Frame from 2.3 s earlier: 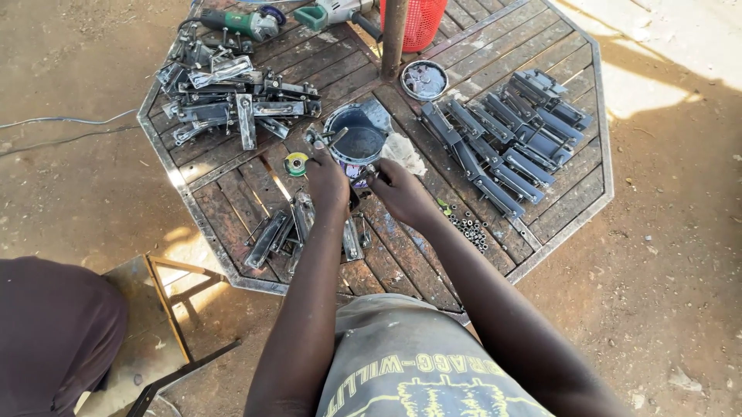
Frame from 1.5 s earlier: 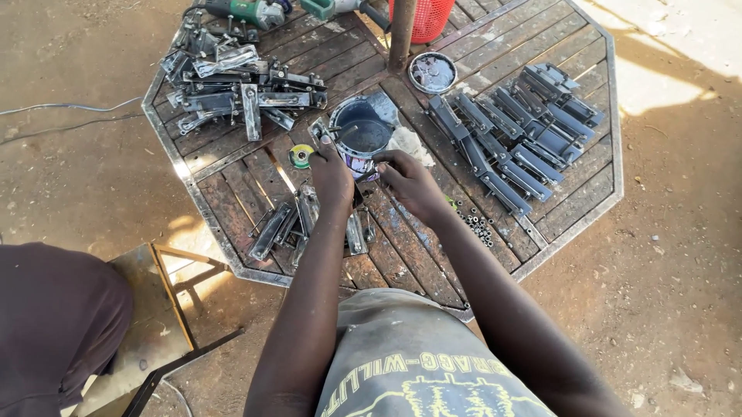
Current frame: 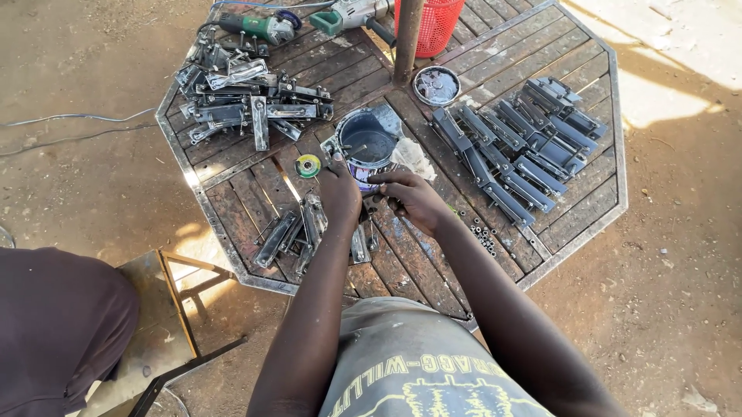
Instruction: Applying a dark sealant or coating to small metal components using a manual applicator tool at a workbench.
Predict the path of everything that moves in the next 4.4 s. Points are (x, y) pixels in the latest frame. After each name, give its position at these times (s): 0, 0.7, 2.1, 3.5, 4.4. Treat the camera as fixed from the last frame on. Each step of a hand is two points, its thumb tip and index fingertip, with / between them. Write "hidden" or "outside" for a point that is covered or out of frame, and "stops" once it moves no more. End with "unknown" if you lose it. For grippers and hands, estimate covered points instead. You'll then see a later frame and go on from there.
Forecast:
left hand: (332, 159)/(331, 169) (322, 159)/(327, 169) (309, 163)/(320, 172) (323, 155)/(337, 164) (329, 151)/(345, 157)
right hand: (383, 188)/(372, 180) (384, 179)/(381, 189) (377, 202)/(367, 195) (376, 202)/(372, 190) (380, 190)/(374, 192)

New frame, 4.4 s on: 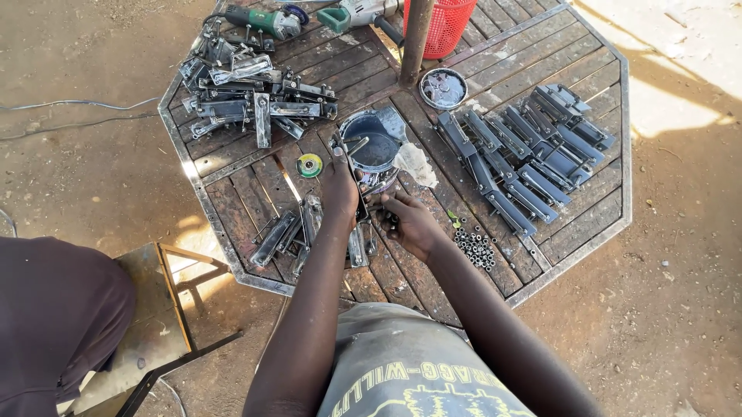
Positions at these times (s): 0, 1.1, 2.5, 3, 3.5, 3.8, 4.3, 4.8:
metal bracket with bolts: (351, 180) (285, 203) (278, 217) stops
metal bracket with bolts: (263, 120) (263, 120) (258, 114) (268, 127) (262, 140) (281, 146) (310, 146) (317, 157)
handful of small metal nuts: (388, 222) (373, 225) (444, 232) hidden hidden hidden hidden hidden
left hand: (332, 155)/(347, 161) (289, 197)/(284, 212) (268, 132)/(236, 123) (278, 145)/(258, 140) (261, 146)/(264, 139) (276, 132)/(278, 149) (285, 145)/(307, 147) (285, 130)/(298, 141)
right hand: (381, 198)/(375, 199) (369, 207)/(367, 210) (450, 222)/(447, 224) (424, 218)/(428, 221) (299, 143)/(299, 144) (289, 137)/(297, 146) (317, 165)/(329, 164) (333, 174)/(337, 174)

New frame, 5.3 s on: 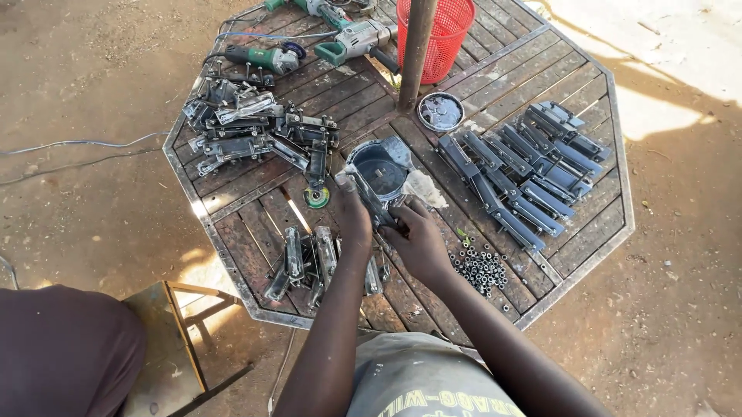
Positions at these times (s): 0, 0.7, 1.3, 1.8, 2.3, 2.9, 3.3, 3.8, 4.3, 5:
metal bracket with bolts: (370, 199) (372, 210) (368, 205) (369, 210) (342, 215) (330, 214) (326, 219) (324, 216) (331, 219) (347, 221)
left hand: (343, 161)/(344, 172) (359, 163)/(340, 175) (354, 161)/(341, 176) (353, 166)/(333, 180) (327, 170)/(309, 190) (319, 165)/(305, 176) (315, 167)/(297, 178) (306, 172)/(307, 184) (314, 175)/(314, 188) (337, 179)/(310, 190)
right hand: (382, 228)/(391, 212) (411, 211)/(404, 205) (414, 199)/(409, 194) (395, 205)/(396, 211) (369, 214)/(370, 197) (360, 226)/(349, 208) (351, 214)/(355, 221) (360, 225)/(364, 214) (363, 210)/(361, 217) (375, 207)/(372, 216)

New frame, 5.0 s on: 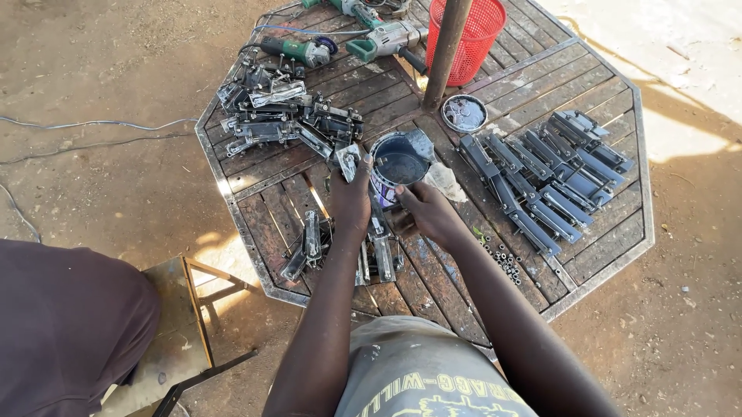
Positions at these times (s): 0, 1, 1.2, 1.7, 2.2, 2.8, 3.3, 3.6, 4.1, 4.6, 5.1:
metal bracket with bolts: (370, 199) (385, 192) (384, 190) (385, 186) (382, 185) (385, 185) (389, 185) (397, 189) (394, 186) (390, 186) (381, 188)
left hand: (365, 154)/(336, 168) (400, 160)/(371, 161) (395, 162)/(368, 164) (395, 158)/(369, 162) (391, 154)/(365, 157) (389, 158)/(366, 162) (401, 159)/(376, 161) (414, 165)/(391, 165) (408, 162)/(387, 164) (403, 160)/(370, 163) (397, 146)/(364, 153)
right hand: (398, 185)/(394, 196) (422, 151)/(410, 182) (404, 181)/(408, 172) (421, 180)/(408, 165) (421, 175)/(412, 173) (424, 172)/(409, 158) (416, 172)/(410, 167) (422, 167)/(413, 169) (410, 181)/(412, 174) (418, 164)/(407, 173) (411, 169)/(407, 169)

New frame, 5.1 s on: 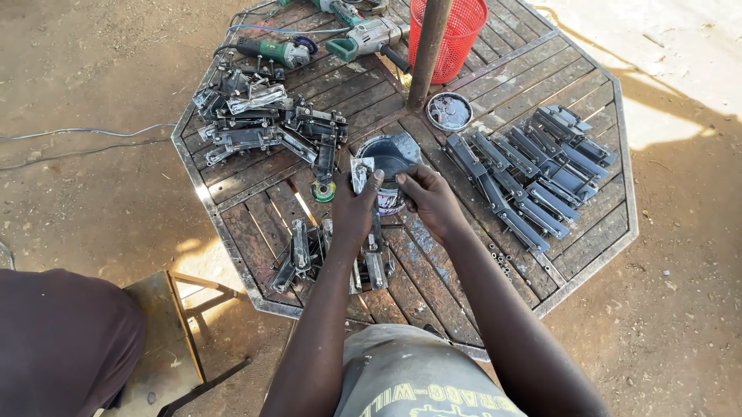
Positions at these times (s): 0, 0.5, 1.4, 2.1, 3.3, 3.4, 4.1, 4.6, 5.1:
metal bracket with bolts: (370, 199) (374, 200) (378, 203) (348, 215) (403, 221) (396, 218) (410, 214) stops
left hand: (385, 157)/(350, 162) (386, 161)/(351, 162) (396, 159)/(360, 159) (321, 183)/(337, 186) (370, 192)/(378, 196) (365, 191)/(374, 196) (379, 182)/(385, 187) (386, 184)/(396, 189) (380, 186)/(392, 189)
right hand: (400, 177)/(395, 176) (398, 175)/(400, 166) (404, 168)/(401, 179) (385, 226)/(384, 221) (445, 221)/(437, 233) (442, 237)/(442, 240) (448, 218)/(444, 232) stops

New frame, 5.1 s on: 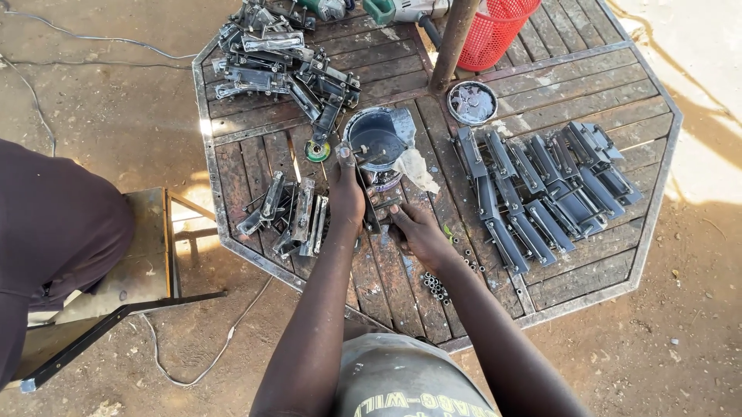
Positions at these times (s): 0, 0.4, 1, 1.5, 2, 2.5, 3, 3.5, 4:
metal bracket with bolts: (364, 195) (362, 194) (359, 203) (357, 211) (358, 209) (359, 207) (358, 205) stops
right hand: (396, 207)/(387, 221) (388, 222)/(377, 218) (395, 231)/(389, 233) (383, 240)/(381, 229) (390, 229)/(381, 239) (384, 234)/(382, 237) (392, 234)/(392, 226) (394, 220)/(387, 229) (392, 235)/(387, 230)

